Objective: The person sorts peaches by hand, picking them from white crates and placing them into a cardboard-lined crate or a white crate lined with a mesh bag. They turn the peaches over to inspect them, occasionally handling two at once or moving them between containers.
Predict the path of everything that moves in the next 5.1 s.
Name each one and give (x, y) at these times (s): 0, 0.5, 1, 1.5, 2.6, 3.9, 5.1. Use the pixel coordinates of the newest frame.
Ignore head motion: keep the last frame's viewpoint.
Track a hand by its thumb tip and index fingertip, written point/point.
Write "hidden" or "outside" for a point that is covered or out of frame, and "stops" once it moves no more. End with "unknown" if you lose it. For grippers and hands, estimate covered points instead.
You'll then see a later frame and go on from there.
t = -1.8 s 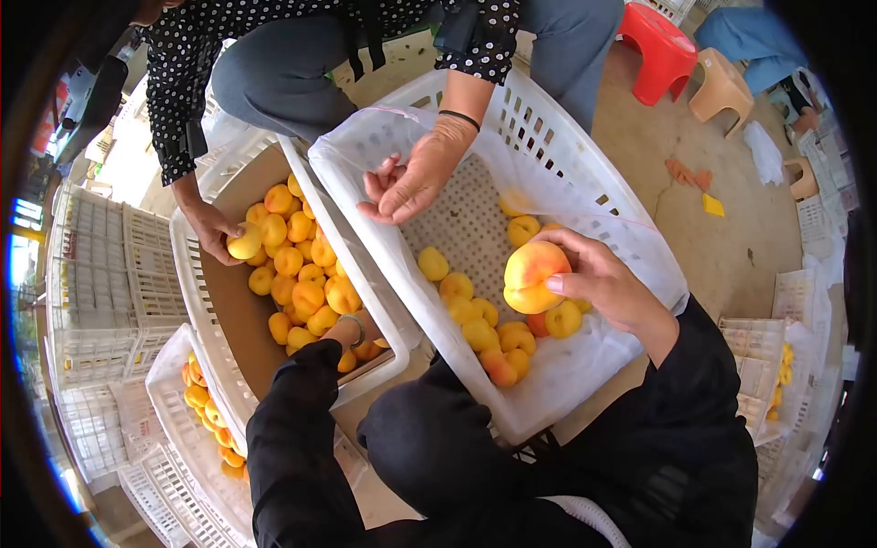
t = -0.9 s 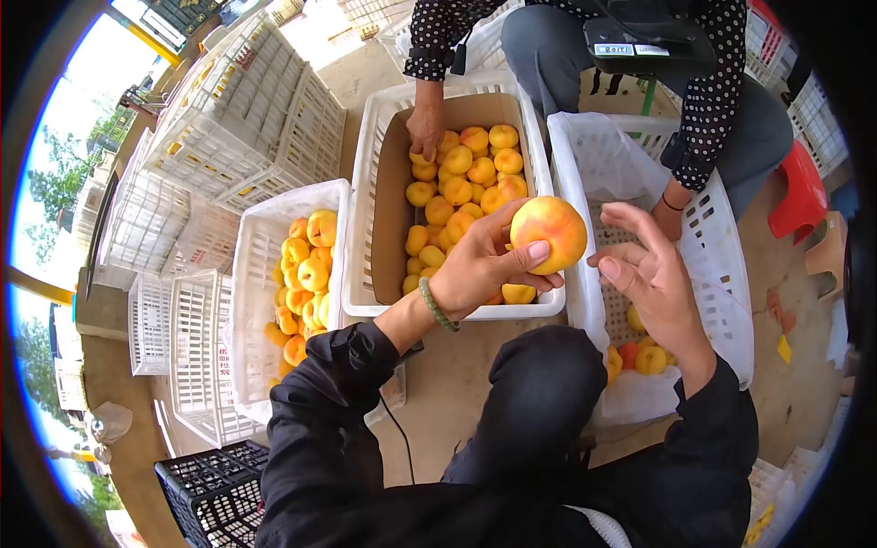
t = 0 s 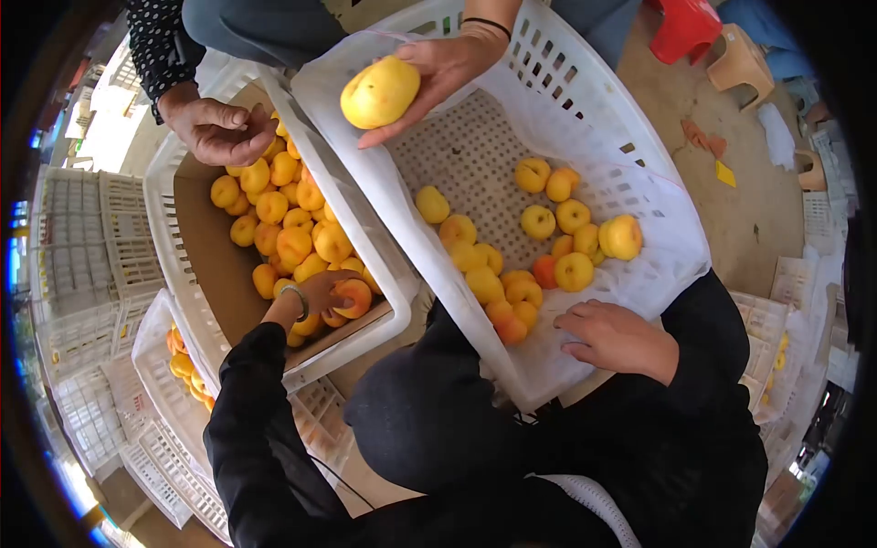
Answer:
large yellow peach: (619, 237) (617, 245) (591, 237) (399, 357) (347, 240) (358, 249) (358, 249)
yellow peach: (573, 271) (573, 271) (573, 271) (573, 271) (551, 259) (235, 466) (204, 421)
left hand: (351, 305)/(353, 275) (339, 320)/(337, 282) (396, 373)/(389, 336) (417, 394)/(378, 280) (353, 245)/(348, 223) (226, 470)/(224, 462) (222, 444)/(230, 457)
right hand: (576, 345)/(572, 324) (622, 241)/(605, 230) (605, 287)/(573, 230) (554, 287)/(525, 281) (567, 275)/(538, 248) (566, 479)/(549, 400) (599, 416)/(572, 378)

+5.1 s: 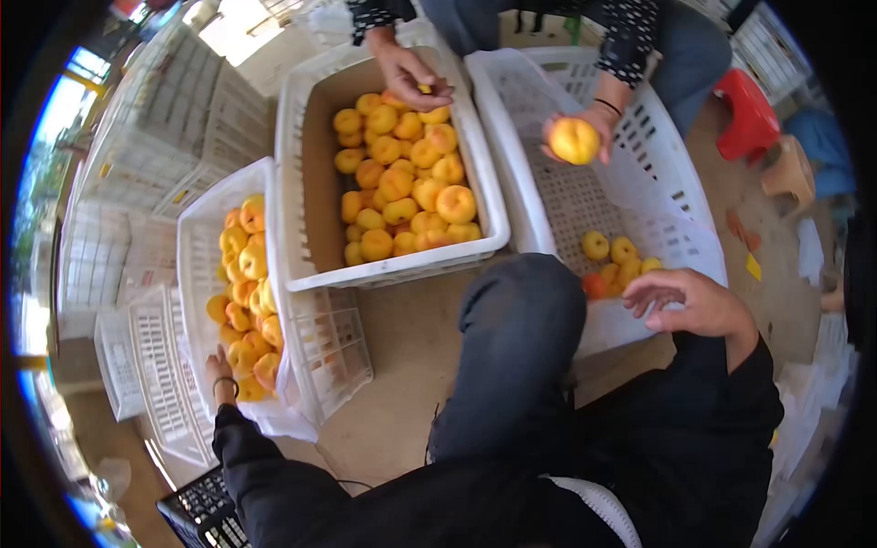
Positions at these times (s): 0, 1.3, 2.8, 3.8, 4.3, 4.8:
creased yellow peach: hidden (634, 231) (249, 345) stops
large lobed peach: hidden hidden hidden (602, 226) (586, 230) (588, 242)
left hand: (221, 343)/(221, 361) (366, 305)/(360, 285) (239, 350)/(238, 344) (634, 288)/(621, 190) (610, 244)/(607, 198) (643, 316)/(623, 178)
right hand: (651, 325)/(630, 299) (655, 258)/(625, 199) (643, 276)/(632, 260) (647, 278)/(641, 199) (699, 211)/(636, 194) (609, 310)/(636, 209)

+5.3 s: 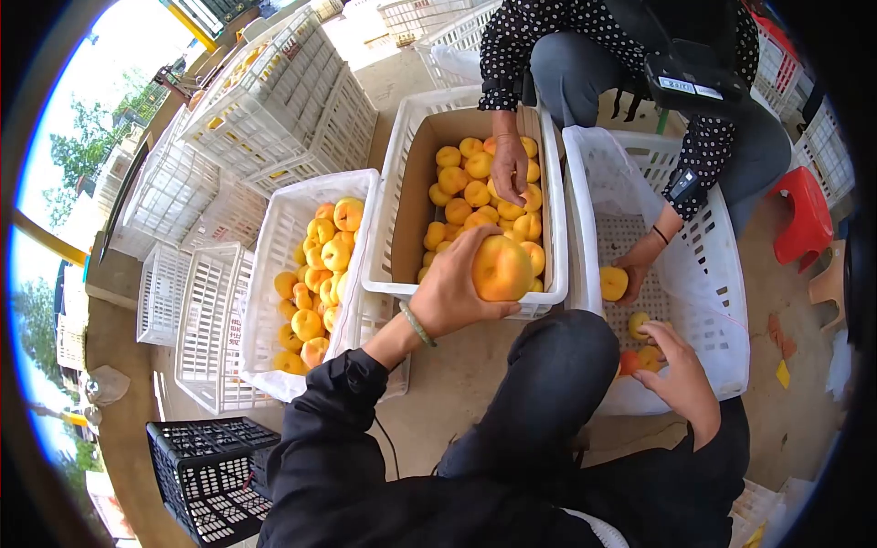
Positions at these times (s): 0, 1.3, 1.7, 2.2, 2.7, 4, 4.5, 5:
large lobed peach: (502, 269) (450, 276) stops
pale yellow peach: hidden (639, 330) (640, 308) (624, 288) (459, 241) (467, 263) stops
yellow peach: hidden (662, 334) (662, 334) (662, 334) (662, 334) (657, 293) (582, 294) (468, 224)
left hand: (518, 308)/(500, 232) (482, 302)/(470, 288) (487, 294)/(471, 278) (519, 304)/(518, 263) (467, 263)/(467, 222) (485, 272)/(485, 266) (591, 333)/(609, 271) (466, 238)/(477, 209)
right hand: (640, 377)/(644, 330) (636, 319)/(644, 299) (640, 322)/(633, 300) (647, 298)/(607, 258) (649, 287)/(637, 277) (672, 317)/(645, 272) (599, 322)/(582, 247) (659, 331)/(658, 317)

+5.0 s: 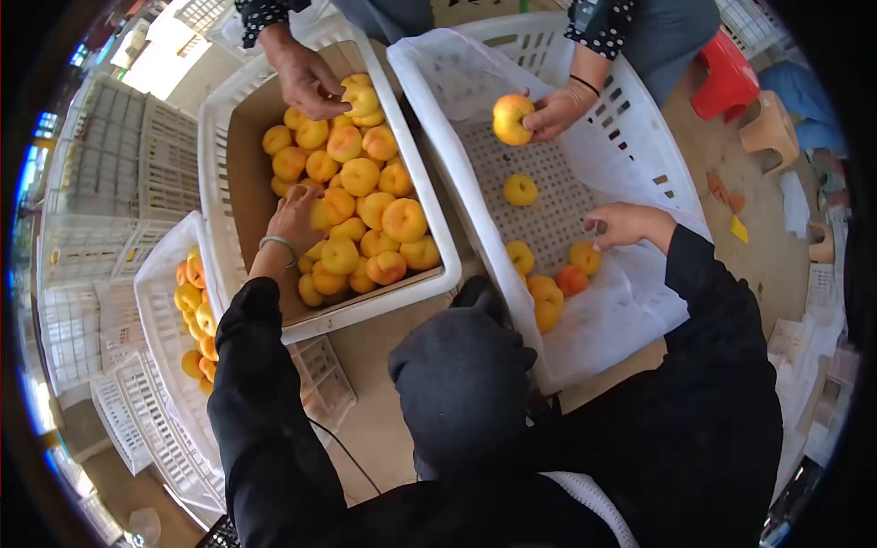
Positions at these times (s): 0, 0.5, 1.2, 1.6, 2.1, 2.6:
yellow peach: (318, 215) (300, 251) (294, 263) stops
yellow-orange peach: (585, 256) (581, 258) (588, 264) (589, 267) (571, 211) (469, 329)
left hand: (322, 232)/(320, 193) (300, 271)/(306, 234) (338, 273)/(330, 255) (346, 279)/(347, 283) (345, 284)/(343, 280) (511, 377)/(448, 279)
right hand: (597, 252)/(589, 230) (593, 266)/(576, 241) (590, 267)/(579, 248) (588, 270)/(585, 254) (569, 186)/(560, 204) (495, 276)/(465, 256)

